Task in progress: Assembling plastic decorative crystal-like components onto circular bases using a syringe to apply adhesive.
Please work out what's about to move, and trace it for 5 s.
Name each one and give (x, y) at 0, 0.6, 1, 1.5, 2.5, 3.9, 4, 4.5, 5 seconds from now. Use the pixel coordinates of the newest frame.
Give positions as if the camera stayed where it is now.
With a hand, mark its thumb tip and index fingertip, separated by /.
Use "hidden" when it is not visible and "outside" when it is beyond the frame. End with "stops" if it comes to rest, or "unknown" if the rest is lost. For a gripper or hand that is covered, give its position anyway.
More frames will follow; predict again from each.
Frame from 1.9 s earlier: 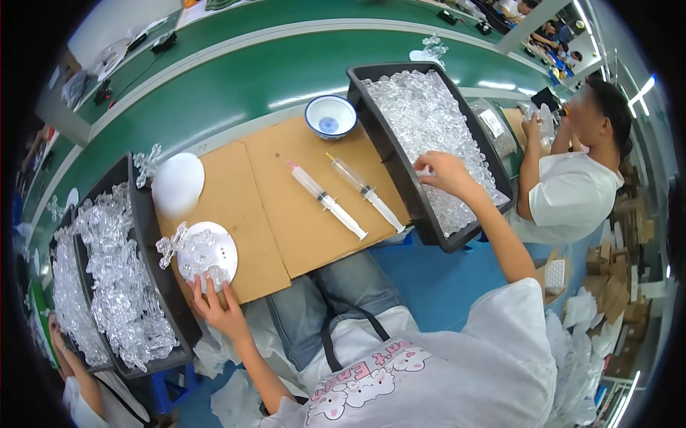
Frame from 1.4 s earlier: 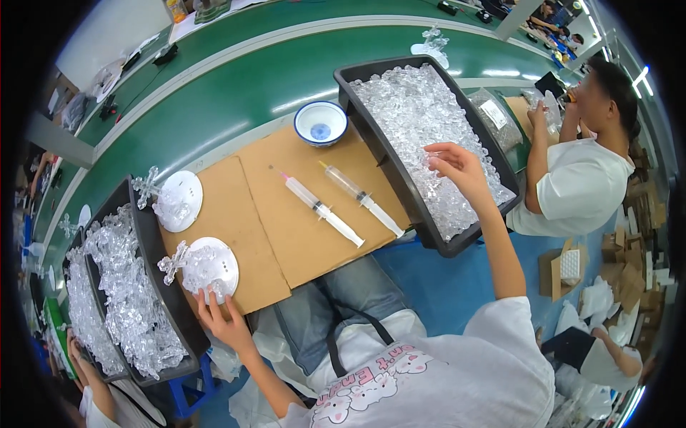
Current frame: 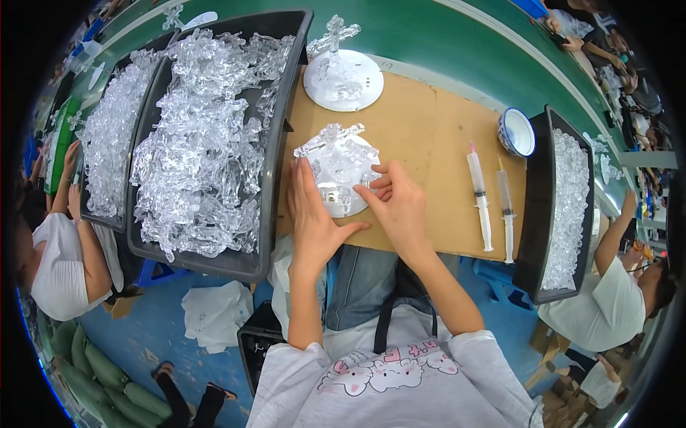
white round base with crystal cross: (343, 174) (340, 174) (335, 193) (346, 195) (357, 221) (367, 215) (366, 212) (371, 207) (373, 208)
small clear crystal piece: (364, 184) (362, 179) (359, 198) (373, 203) (384, 241) (392, 227) (391, 223) stops
syringe with pink needle: (480, 198) (480, 198) (477, 193) (474, 250) (496, 260) (494, 249) (490, 253) (485, 265) (487, 266)
left hand: (365, 221)/(299, 160) (358, 211)/(290, 158) (355, 229)/(284, 192) (372, 243)/(281, 188) (378, 281)/(296, 218) (384, 268)/(319, 202) (384, 263)/(323, 199) (387, 262)/(315, 195) (386, 262)/(320, 200)
right hand: (359, 189)/(377, 171) (412, 199)/(430, 174) (475, 220)/(483, 198) (491, 273)/(493, 259) (531, 284)/(525, 278) (520, 270)/(519, 262) (518, 276)/(516, 267) (514, 285)/(511, 276) (514, 285)/(513, 276)

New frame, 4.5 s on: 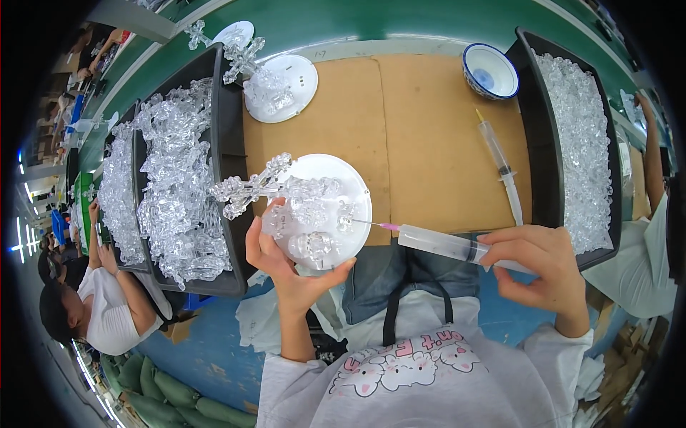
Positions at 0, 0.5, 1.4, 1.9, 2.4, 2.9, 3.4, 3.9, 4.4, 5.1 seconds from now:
white round base with crystal cross: (319, 211) (321, 212) (327, 201) (337, 187) (335, 188) (334, 189) (339, 186) outside (448, 3) (448, 3)
small clear crystal piece: (345, 216) (346, 218) (355, 204) (364, 192) (356, 190) (360, 187) (367, 187) hidden hidden hidden
syringe with pink needle: (463, 249) (465, 250) (467, 203) (408, 143) (377, 144) (372, 145) (454, 156) (460, 225) (469, 198) (451, 144)
white round base with crystal cross: (234, 35) (234, 35) (234, 35) (234, 35) (234, 35) (234, 35) (234, 35) (234, 35) outside (373, 138)
left hand: (353, 261)/(257, 217) (353, 260)/(258, 222) (358, 242)/(276, 201) (369, 225)/(308, 187) (369, 223)/(313, 186) (370, 220)/(309, 182) (368, 213)/(308, 180) (439, 20)/outside (417, 13)/outside (359, 103)/(358, 90)
right hand: (507, 269)/(497, 261) (507, 269)/(499, 260) (493, 242)/(495, 219) (377, 177)/(407, 124) (357, 184)/(374, 144) (359, 172)/(375, 146) (433, 190)/(458, 154) (456, 255)/(469, 226) (466, 225)/(477, 204) (455, 165)/(461, 145)

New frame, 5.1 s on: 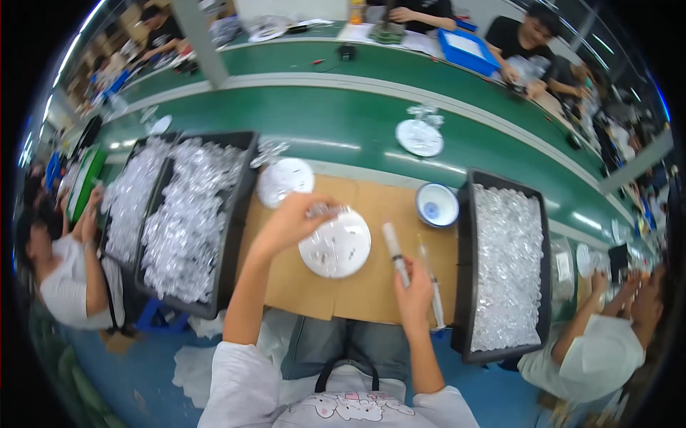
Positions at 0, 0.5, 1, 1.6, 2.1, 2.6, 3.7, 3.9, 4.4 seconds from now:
syringe with pink needle: (398, 258) (405, 226) stops
white round base with crystal cross: (334, 242) (281, 273) (287, 270) (287, 270) (296, 268) (297, 268) (301, 268) stops
clear crystal figurine: hidden hidden (215, 236) (371, 259) (355, 240) (353, 244) (352, 246) (351, 246) (360, 241)
left hand: (335, 217)/(337, 207) (291, 282)/(278, 263) (280, 311)/(269, 296) (314, 297)/(299, 279) (306, 292)/(297, 274) stops
right hand: (397, 274)/(404, 259) (262, 223)/(262, 209) (217, 219)/(218, 210) (360, 264)/(365, 256) (349, 240)/(355, 235) (347, 248)/(355, 238) (346, 247)/(354, 239) (345, 249)/(353, 239) (359, 237)/(363, 234)

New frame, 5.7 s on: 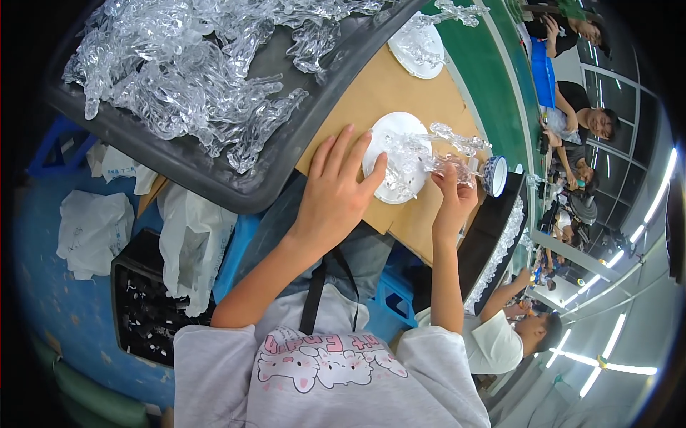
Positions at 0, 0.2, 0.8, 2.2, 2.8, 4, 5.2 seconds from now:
clear crystal figurine: hidden hidden hidden (554, 67) (500, 69) (458, 62) (454, 62)
white round base with crystal cross: (416, 45) (416, 45) (416, 45) (416, 45) (416, 49) (411, 61) (411, 59)
left hand: (367, 183)/(380, 160) (368, 183)/(382, 160) (366, 179)/(378, 157) (506, 25)/(499, 7) (441, 26)/(447, 18) (451, 43)/(453, 33) (452, 41)/(455, 33)
right hand: (448, 167)/(447, 159) (451, 164)/(446, 156) (432, 161)/(441, 151) (525, 167)/(529, 132) (489, 66)/(477, 60) (440, 69)/(448, 62) (436, 70)/(445, 66)

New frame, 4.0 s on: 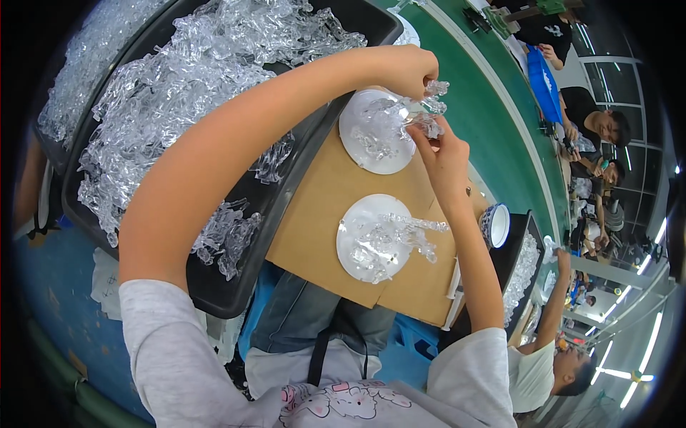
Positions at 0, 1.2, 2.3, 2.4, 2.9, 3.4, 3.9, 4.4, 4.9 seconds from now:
syringe with pink needle: (454, 280) (454, 280) (454, 280) (454, 280) (454, 280) (454, 280) (454, 280) (454, 280) (484, 260)
white round base with crystal cross: (405, 33) (405, 33) (456, 140) (444, 170) (424, 182) stops
left hand: (415, 100)/(418, 86) (416, 98)/(420, 86) (292, 73)/(316, 52) (242, 104)/(265, 78) (180, 219)/(199, 184) (298, 304)/(314, 290) (334, 303)/(351, 289) (301, 299)/(316, 285) (350, 265)/(356, 242)
right hand: (411, 131)/(420, 120) (409, 131)/(419, 123) (502, 122)/(505, 115) (486, 145)/(490, 136) (502, 203)/(511, 185) (512, 315)/(516, 308) (510, 302)/(513, 292) (530, 259)/(530, 254) (448, 271)/(467, 255)

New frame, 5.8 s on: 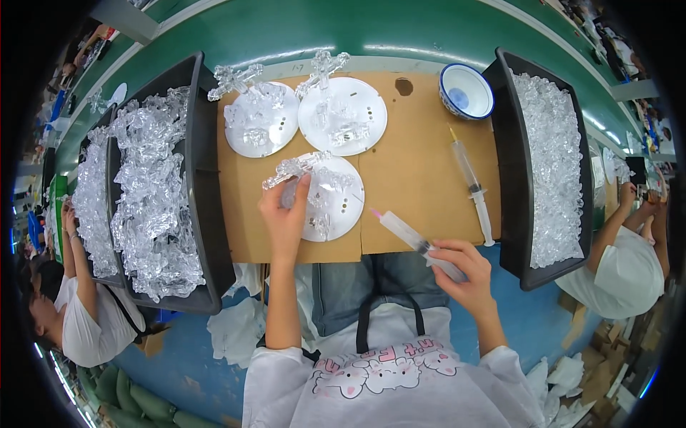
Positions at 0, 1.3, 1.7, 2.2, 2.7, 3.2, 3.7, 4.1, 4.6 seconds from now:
syringe with pink needle: (420, 245) (416, 243) (415, 246) (415, 256) (415, 262) (416, 268) (436, 208) (434, 201) (356, 187)
white round base with crystal cross: (324, 198) (325, 200) (325, 201) (321, 209) (315, 210) (316, 212) (304, 203) (306, 206) (296, 211)
clear crystal figurine: (339, 180) (334, 179) (334, 179) (328, 185) (317, 184) (317, 187) (308, 185) (320, 190) (315, 193)
left hand: (305, 179)/(298, 177) (304, 175)/(301, 169) (302, 175)/(300, 173) (297, 181)/(295, 181) (282, 183)/(283, 184) (281, 187)/(283, 185) (281, 186)/(277, 185) (283, 209)/(271, 194) (222, 89)/(219, 59)
right hand: (439, 267)/(437, 252) (439, 254)/(427, 241) (437, 261)/(425, 241) (439, 282)/(427, 246) (443, 290)/(430, 250) (442, 298)/(433, 257) (445, 240)/(451, 217) (447, 223)/(447, 206) (380, 215)/(378, 188)

